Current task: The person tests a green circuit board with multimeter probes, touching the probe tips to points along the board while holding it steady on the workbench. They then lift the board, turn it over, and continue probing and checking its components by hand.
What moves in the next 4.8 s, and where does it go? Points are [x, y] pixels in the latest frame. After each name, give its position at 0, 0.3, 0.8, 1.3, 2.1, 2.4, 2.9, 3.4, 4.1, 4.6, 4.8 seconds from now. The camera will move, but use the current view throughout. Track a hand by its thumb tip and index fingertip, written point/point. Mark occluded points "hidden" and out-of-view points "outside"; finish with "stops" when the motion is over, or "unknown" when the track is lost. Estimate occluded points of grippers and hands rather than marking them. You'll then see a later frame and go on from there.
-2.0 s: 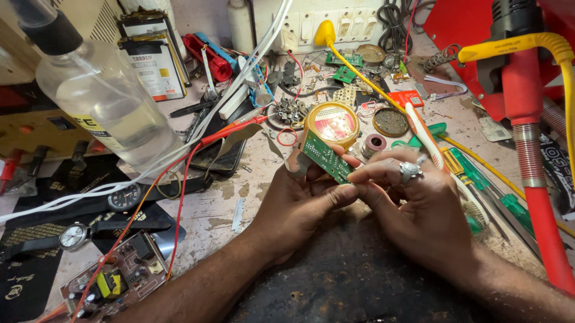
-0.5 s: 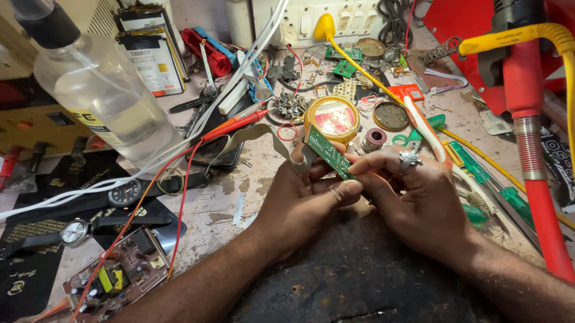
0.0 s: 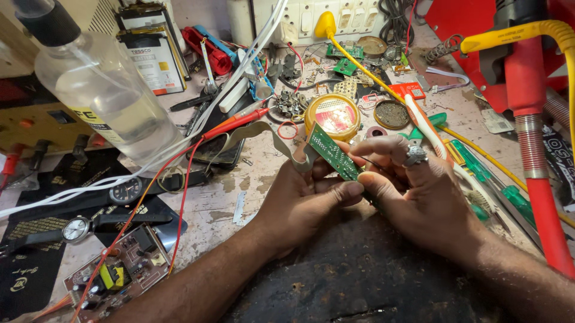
right hand: [362, 181]/[363, 154] [361, 179]/[368, 155] [363, 179]/[368, 162] [364, 174]/[367, 161] [370, 172]/[372, 153] [365, 180]/[371, 164] [369, 178]/[370, 168] [366, 179]/[370, 168] [369, 180]/[367, 170] stops

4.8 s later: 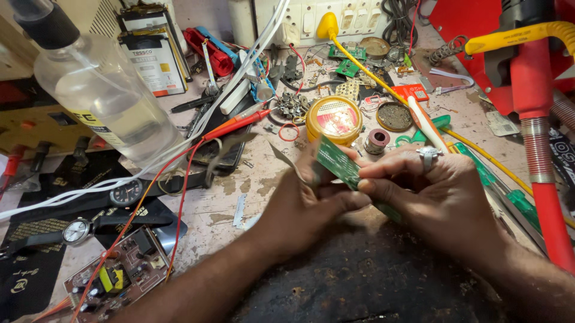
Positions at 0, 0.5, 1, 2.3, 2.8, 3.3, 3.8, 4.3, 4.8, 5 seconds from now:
long green circuit board with ribbon cable: [349, 171] [352, 165] [351, 165] [351, 168] [347, 160] [346, 160] [345, 157] stops
left hand: [360, 198]/[352, 154] [357, 188]/[350, 148] [358, 188]/[352, 145] [358, 192]/[361, 153] [355, 188]/[359, 151] stops
right hand: [370, 186]/[367, 175] [380, 181]/[375, 169] [373, 182]/[370, 169] [369, 182]/[367, 175] [363, 176]/[370, 163] [362, 181]/[375, 153] [371, 180]/[378, 160] [366, 177]/[372, 165] stops

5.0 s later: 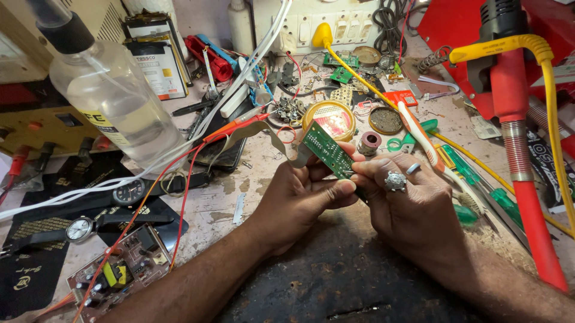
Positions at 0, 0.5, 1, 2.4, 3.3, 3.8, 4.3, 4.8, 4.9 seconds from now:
long green circuit board with ribbon cable: [336, 158] [336, 158] [337, 159] [337, 157] [338, 158] [347, 166] [350, 177] [355, 185] [354, 185]
thin metal tweezers: hidden hidden [358, 172] [353, 168] [353, 170] [369, 161] [377, 173] [399, 169] [399, 169]
left hand: [349, 187]/[352, 155] [348, 186]/[352, 151] [350, 186]/[353, 153] [350, 182]/[351, 148] [353, 184]/[354, 150] [347, 180]/[346, 139] [344, 185]/[346, 142] [339, 176]/[359, 156] [339, 175]/[363, 159]
right hand: [360, 177]/[364, 168] [361, 177]/[363, 160] [358, 173]/[364, 166] [359, 173]/[363, 160] [361, 169]/[364, 160] [372, 164]/[367, 147] [369, 179]/[368, 160] [380, 167]/[381, 157] [379, 168]/[379, 157]

